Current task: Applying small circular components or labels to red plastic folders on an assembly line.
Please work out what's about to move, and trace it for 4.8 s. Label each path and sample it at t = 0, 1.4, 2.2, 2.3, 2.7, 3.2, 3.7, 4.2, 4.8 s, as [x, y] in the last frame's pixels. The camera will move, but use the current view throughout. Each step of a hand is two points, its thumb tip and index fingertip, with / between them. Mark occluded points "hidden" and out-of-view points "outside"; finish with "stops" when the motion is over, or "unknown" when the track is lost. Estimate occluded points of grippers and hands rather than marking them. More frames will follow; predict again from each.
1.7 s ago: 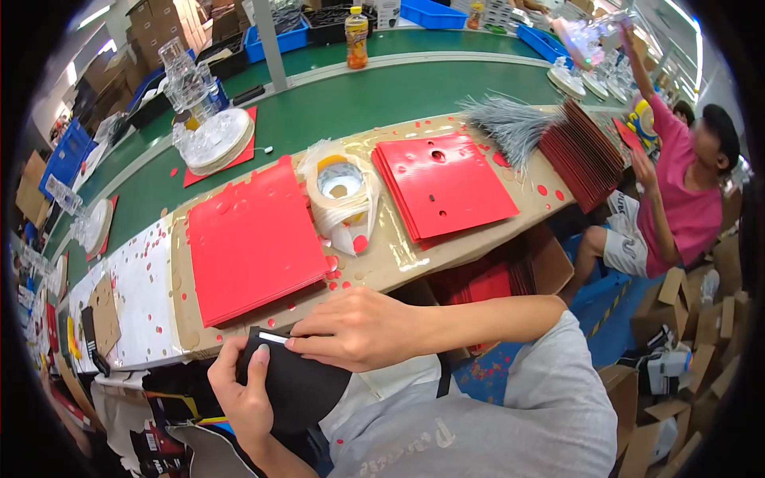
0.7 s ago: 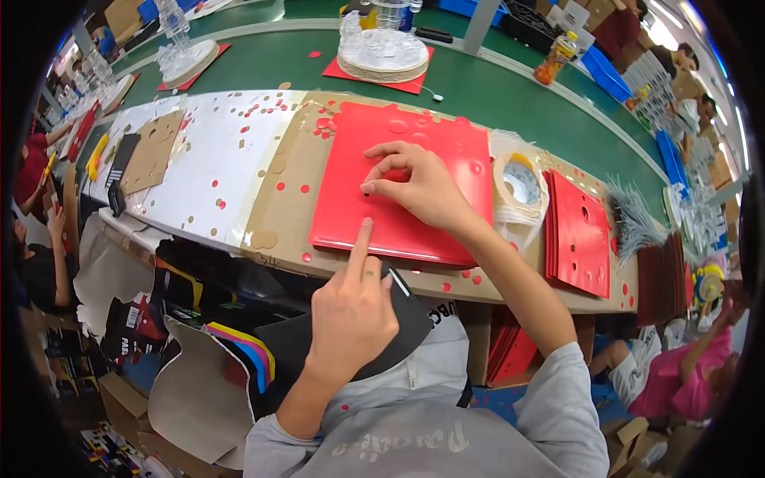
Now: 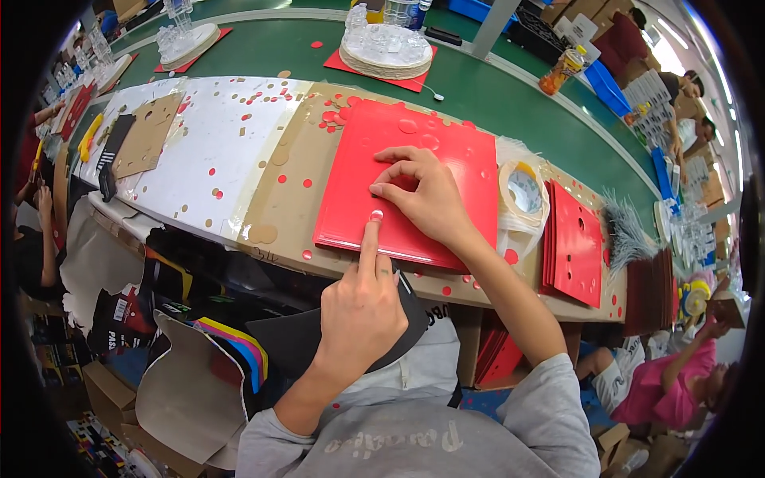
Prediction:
black sticker backing sheet: [404, 318] [408, 312] [410, 309] [411, 309] [402, 314] [371, 346] [392, 352] [414, 359] [376, 392]
red punched card: [410, 183] [423, 175] [439, 168] [446, 170] [453, 187] [606, 169] [546, 241] [578, 249] [576, 246]
left hand: [389, 283]/[378, 264] [383, 275]/[376, 271] [387, 272]/[381, 263] [390, 269]/[384, 260] [375, 262]/[369, 266] [320, 298]/[335, 287] [360, 308]/[354, 312] [388, 317]/[379, 326] [347, 350]/[342, 349]
right hand: [375, 190]/[383, 188] [439, 129]/[442, 90] [480, 87]/[475, 75] [490, 86]/[485, 72] [490, 116]/[502, 87] [675, 115]/[664, 102] [560, 186]/[556, 187] [555, 266]/[562, 264] [542, 268]/[547, 264]

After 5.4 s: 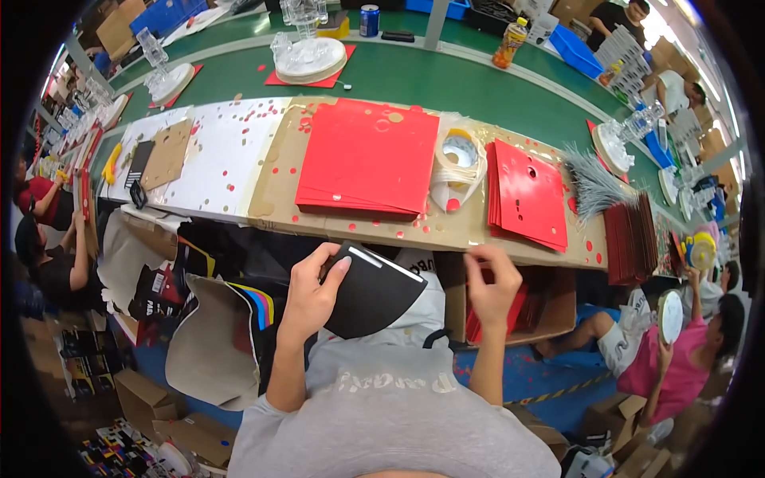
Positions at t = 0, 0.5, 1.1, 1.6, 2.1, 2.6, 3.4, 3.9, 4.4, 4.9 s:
black sticker backing sheet: [368, 292] [355, 296] [346, 294] [352, 289] [357, 266] [356, 263] [359, 260] [338, 265] [330, 274] [343, 276]
red punched card: [368, 158] [368, 158] [368, 158] [368, 158] [368, 158] [368, 158] [374, 143] [370, 142] [506, 113] [516, 199]
left hand: [346, 261]/[346, 261] [341, 258]/[337, 255] [337, 248]/[331, 248] [336, 247]/[333, 248] [350, 232]/[342, 227] [346, 230]/[339, 225] [348, 224]/[341, 224] [325, 216]/[330, 207] [301, 237]/[304, 237] [314, 238]/[318, 240]
right hand: [471, 255]/[475, 253] [385, 292]/[374, 273] [369, 282]/[372, 274] [376, 271]/[376, 264] [344, 158]/[345, 156] [342, 161]/[347, 156] [393, 106]/[403, 86] [373, 85]/[377, 76] [525, 52]/[527, 65] [521, 139]/[525, 156]

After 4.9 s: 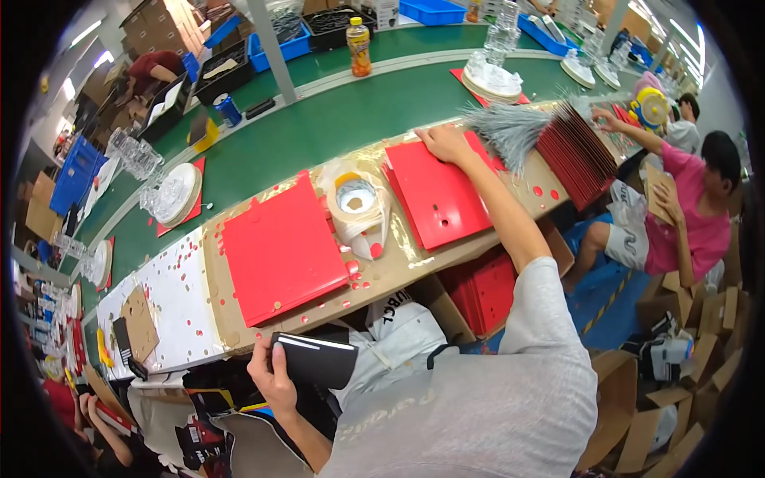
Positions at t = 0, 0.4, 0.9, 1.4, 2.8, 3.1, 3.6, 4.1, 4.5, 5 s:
black sticker backing sheet: [318, 362] [340, 354] [323, 371] [326, 373] [321, 354] [321, 353] [324, 349] [323, 349] [324, 349] [323, 362]
red punched card: [285, 250] [285, 250] [285, 250] [285, 250] [285, 250] [285, 250] [285, 245] [281, 243] [278, 243] [260, 239]
left hand: [276, 346]/[281, 344] [301, 342]/[299, 334] [295, 340]/[291, 338] [300, 338]/[295, 338] [295, 322]/[290, 320] [294, 321]/[290, 322] [293, 320]/[289, 315] [289, 319]/[285, 315] [288, 317]/[284, 314] [284, 339]/[283, 338]
right hand: [416, 132]/[431, 144] [409, 143]/[409, 139] [347, 348]/[331, 345] [344, 353]/[341, 345] [268, 267]/[269, 266] [265, 271]/[263, 260] [277, 211]/[279, 189] [267, 207]/[265, 181] [256, 189]/[260, 181] [245, 176]/[248, 170]

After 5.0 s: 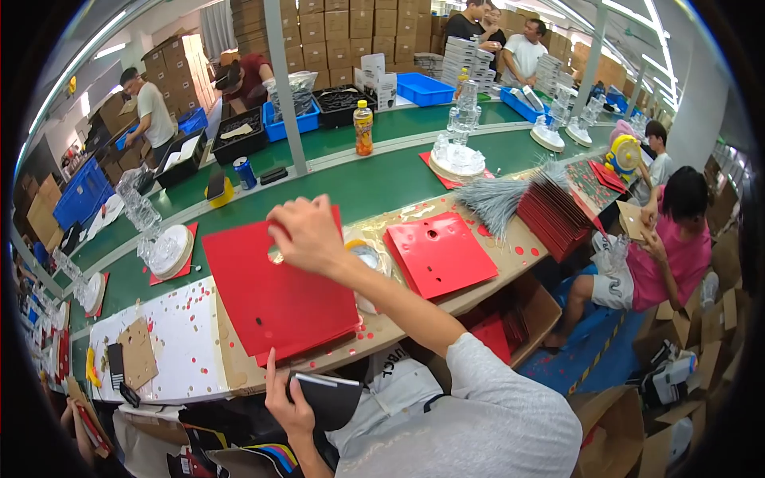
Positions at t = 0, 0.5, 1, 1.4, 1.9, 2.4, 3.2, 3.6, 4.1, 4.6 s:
black sticker backing sheet: [329, 400] [330, 402] [349, 394] [351, 387] [334, 404] [334, 405] [329, 403] [328, 402] [324, 412] [336, 390]
red punched card: [282, 284] [461, 213] [435, 253] stops
left hand: [293, 378]/[291, 378] [289, 384]/[291, 386] [316, 383]/[312, 375] [322, 372]/[318, 366] [302, 367]/[298, 371] [308, 363]/[304, 369] [303, 364]/[302, 372] [300, 365]/[298, 373] [286, 372]/[286, 381] [305, 361]/[301, 363]
right hand: [272, 231]/[275, 225] [445, 156]/[449, 172] [414, 212]/[426, 219] [377, 274]/[365, 263] [353, 388]/[341, 379] [353, 394]/[350, 386] [351, 396]/[345, 388] [347, 394]/[344, 387] [338, 386]/[339, 380] [278, 309]/[280, 304]

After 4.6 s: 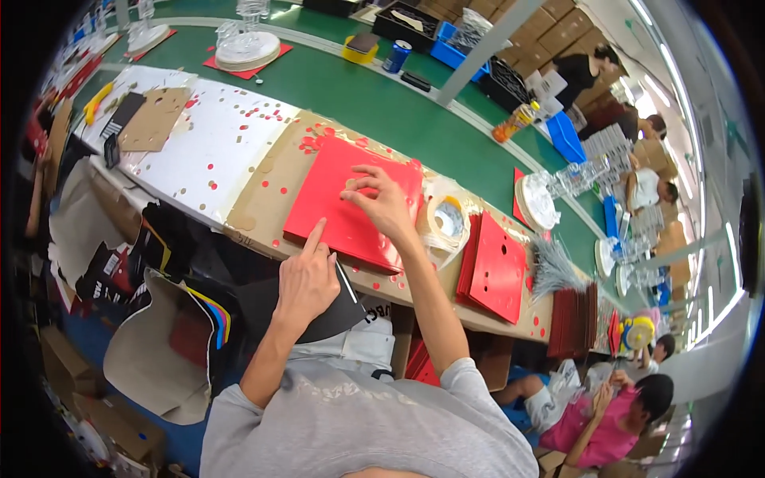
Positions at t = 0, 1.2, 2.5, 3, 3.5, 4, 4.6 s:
black sticker backing sheet: [335, 308] [335, 312] [341, 311] [339, 334] [347, 325] [339, 326] [337, 311]
red punched card: [354, 203] [357, 203] [372, 193] [511, 246] [490, 266] [481, 268] [501, 267]
left hand: [331, 260]/[323, 257] [333, 267]/[325, 266] [332, 272]/[324, 274] [314, 289]/[310, 294] [325, 277]/[321, 281] [319, 268]/[314, 276] [326, 265]/[319, 263]
right hand: [348, 193]/[352, 190] [386, 166]/[395, 151] [397, 147]/[409, 133] [573, 184]/[568, 201] [519, 214]/[517, 230] [502, 218]/[505, 230] [372, 320]/[369, 304]

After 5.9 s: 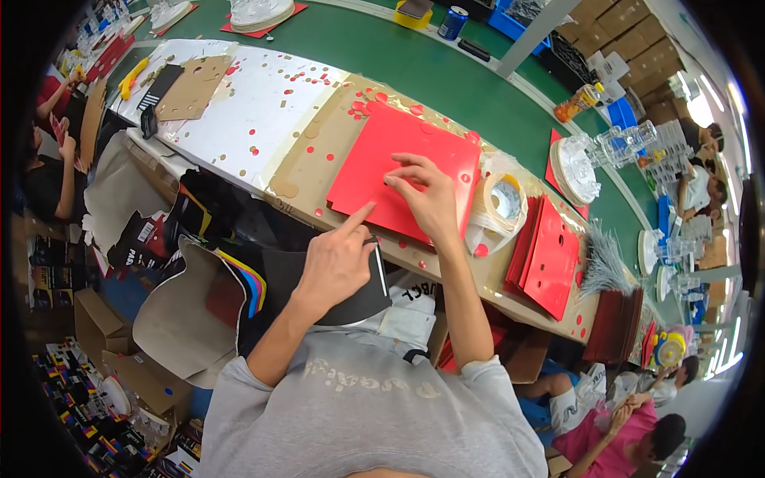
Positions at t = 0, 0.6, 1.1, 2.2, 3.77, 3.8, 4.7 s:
black sticker backing sheet: [356, 296] [359, 296] [363, 291] [363, 294] [371, 290] [371, 290] [393, 283]
red punched card: [404, 173] [404, 173] [408, 176] [414, 172] [420, 171] [420, 171] [453, 165]
right hand: [393, 178]/[392, 172] [378, 179]/[380, 172] [432, 131]/[437, 123] [443, 127]/[447, 115] [445, 134]/[451, 109] [445, 133]/[451, 108] [503, 116]/[504, 97]

